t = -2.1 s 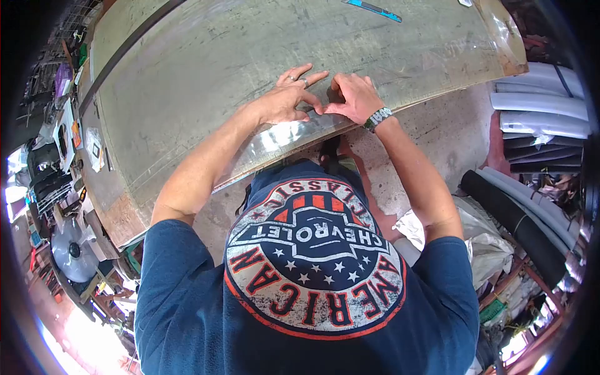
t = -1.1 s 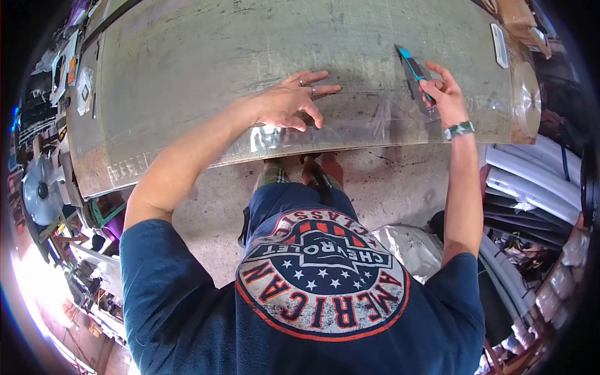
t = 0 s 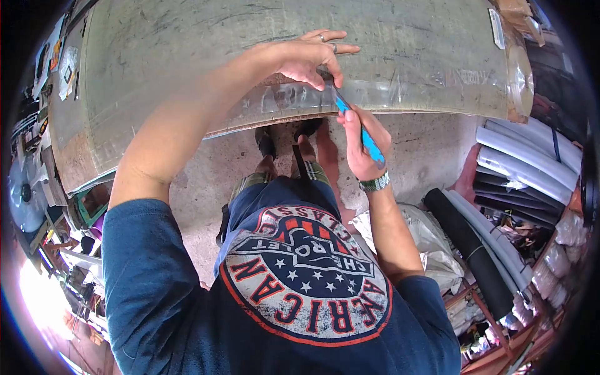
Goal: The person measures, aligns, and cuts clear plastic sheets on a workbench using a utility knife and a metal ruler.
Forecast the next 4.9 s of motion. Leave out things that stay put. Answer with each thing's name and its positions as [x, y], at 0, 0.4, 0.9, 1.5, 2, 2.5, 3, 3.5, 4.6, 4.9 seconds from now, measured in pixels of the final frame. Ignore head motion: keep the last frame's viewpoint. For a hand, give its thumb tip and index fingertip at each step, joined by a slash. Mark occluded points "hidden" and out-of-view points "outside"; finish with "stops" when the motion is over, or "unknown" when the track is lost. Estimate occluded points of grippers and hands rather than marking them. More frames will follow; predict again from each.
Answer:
blue utility knife: [359, 127] [353, 120] [353, 119] [356, 129] [419, 85] [389, 57] stops
clear plastic strip: [230, 105] [233, 110] [233, 111] [236, 111] [238, 101] [204, 112] [185, 112] [267, 48] outside outside
left hand: [315, 87]/[334, 84] [314, 88]/[335, 87] [314, 86]/[333, 84] [311, 86]/[335, 83] [309, 81]/[336, 73] [294, 78]/[289, 67] [274, 64]/[265, 48] [248, 27]/[252, 15] outside outside
right hand: [351, 114]/[349, 108] [344, 107]/[343, 101] [343, 104]/[342, 99] [340, 115]/[342, 112] [431, 77]/[403, 68] [371, 50]/[354, 46] [291, 72]/[295, 60] [269, 3]/[270, 16] outside outside

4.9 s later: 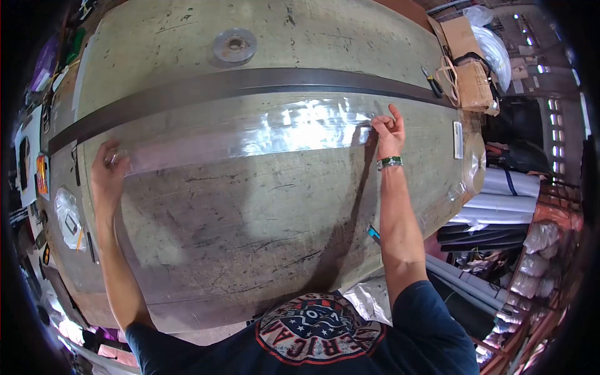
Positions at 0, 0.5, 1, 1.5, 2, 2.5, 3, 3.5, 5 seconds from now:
blue utility knife: [374, 234] [374, 234] [374, 234] [373, 232] [398, 228] [400, 177] [410, 183] stops
left hand: [124, 158]/[118, 139] [121, 158]/[111, 140] [112, 159]/[101, 156] [354, 274]/[354, 267] [358, 267]/[361, 266] [309, 304]/[307, 297] [214, 351]/[207, 353] [123, 348]/[116, 340] [401, 249]/[403, 244]
right hand: [375, 120]/[389, 106] [368, 127]/[380, 114] [411, 154]/[421, 145] [382, 244]/[389, 235] [408, 241]/[411, 237] [409, 180]/[409, 177] [343, 290]/[346, 268] [295, 319]/[288, 307] [468, 204]/[470, 197]

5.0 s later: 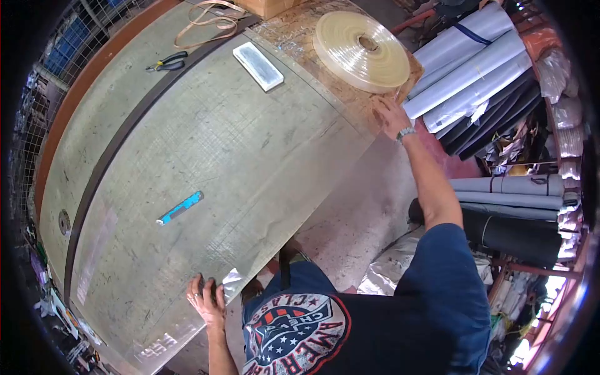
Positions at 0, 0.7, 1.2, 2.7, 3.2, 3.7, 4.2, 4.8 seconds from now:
large roll of clear plastic: [362, 51] [361, 47] [361, 48] [338, 35] [361, 47] [361, 49] [356, 55] [355, 59]
left hand: [219, 287]/[211, 282] [213, 295]/[201, 301] [203, 291]/[188, 305] [155, 304]/[150, 319] [153, 295]/[147, 303] [276, 200]/[253, 184] [377, 119]/[367, 98] [362, 124]/[354, 127]
right hand: [384, 117]/[376, 104] [358, 82]/[366, 53] [351, 80]/[357, 54] [302, 45]/[316, 33] [381, 78]/[387, 69] [410, 58]/[413, 52] [369, 19]/[370, 11] [349, 11]/[351, 11]

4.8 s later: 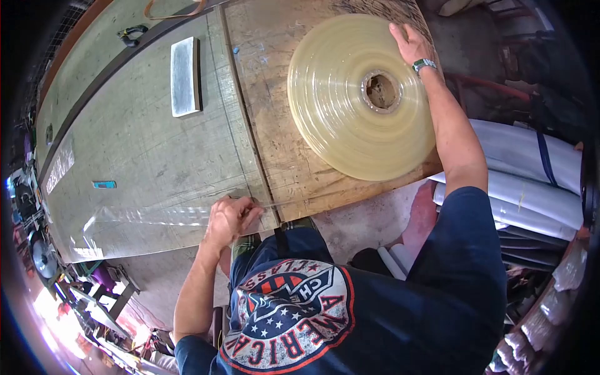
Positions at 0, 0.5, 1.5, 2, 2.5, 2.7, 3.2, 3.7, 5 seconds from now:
large roll of clear plastic: [368, 96] [364, 93] [357, 99] [359, 101] [358, 105] [366, 102] [368, 96] [370, 92] [362, 102]
left hand: [260, 211]/[251, 208] [182, 214]/[174, 215] [325, 99]/[277, 68] [357, 33]/[351, 1] [332, 81]/[299, 39] [336, 66]/[310, 28] [269, 209]/[271, 200] [238, 205]/[224, 184] [324, 63]/[319, 27]
right hand: [391, 27]/[405, 27] [425, 66]/[437, 73] [405, 46]/[415, 41] [425, 121]/[435, 129] [415, 63]/[431, 62] [423, 69]/[432, 71] [423, 68]/[433, 68] [422, 67]/[435, 69] [433, 106]/[437, 112]

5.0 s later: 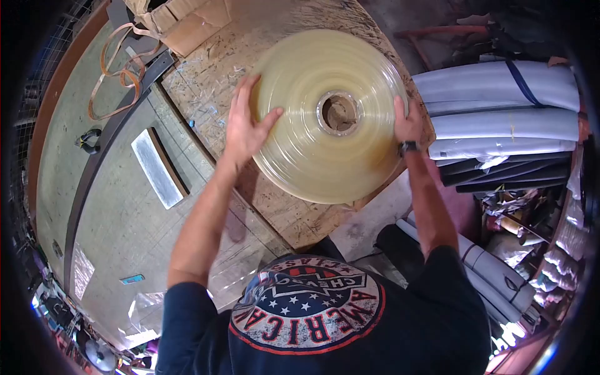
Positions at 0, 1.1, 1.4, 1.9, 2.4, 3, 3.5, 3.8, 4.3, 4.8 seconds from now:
left hand: [278, 108]/[258, 74] [293, 103]/[268, 69] [266, 121]/[241, 105] [287, 295]/[287, 292] [181, 330]/[177, 329] [117, 298]/[117, 301] [251, 233]/[215, 212] [303, 152]/[267, 137] [287, 96]/[278, 59] [291, 143]/[257, 127]
right hand: [398, 97]/[403, 97] [394, 95]/[411, 94] [394, 112]/[410, 121] [353, 188]/[371, 154] [271, 287]/[275, 268] [280, 276]/[285, 251] [404, 96]/[418, 77] [374, 68]/[389, 51] [394, 117]/[414, 117] [396, 73]/[404, 64]

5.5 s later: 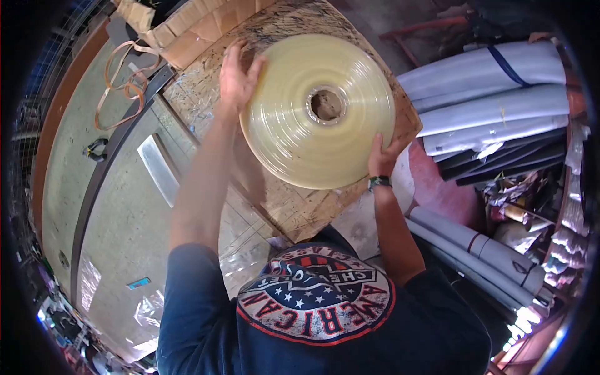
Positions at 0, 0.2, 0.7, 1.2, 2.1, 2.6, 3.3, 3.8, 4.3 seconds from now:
left hand: [263, 59]/[245, 43] [257, 115]/[227, 106] [277, 101]/[254, 71] [264, 121]/[236, 108] [307, 218]/[304, 213] [301, 292]/[301, 276] [262, 299]/[256, 293] [190, 321]/[186, 312] [159, 324]/[153, 317]
right hand: [379, 130]/[392, 128] [392, 79]/[406, 74] [379, 99]/[386, 95] [394, 80]/[399, 79] [386, 90]/[399, 83] [320, 279]/[313, 260] [285, 300]/[273, 292] [262, 237]/[261, 228] [163, 335]/[143, 332]

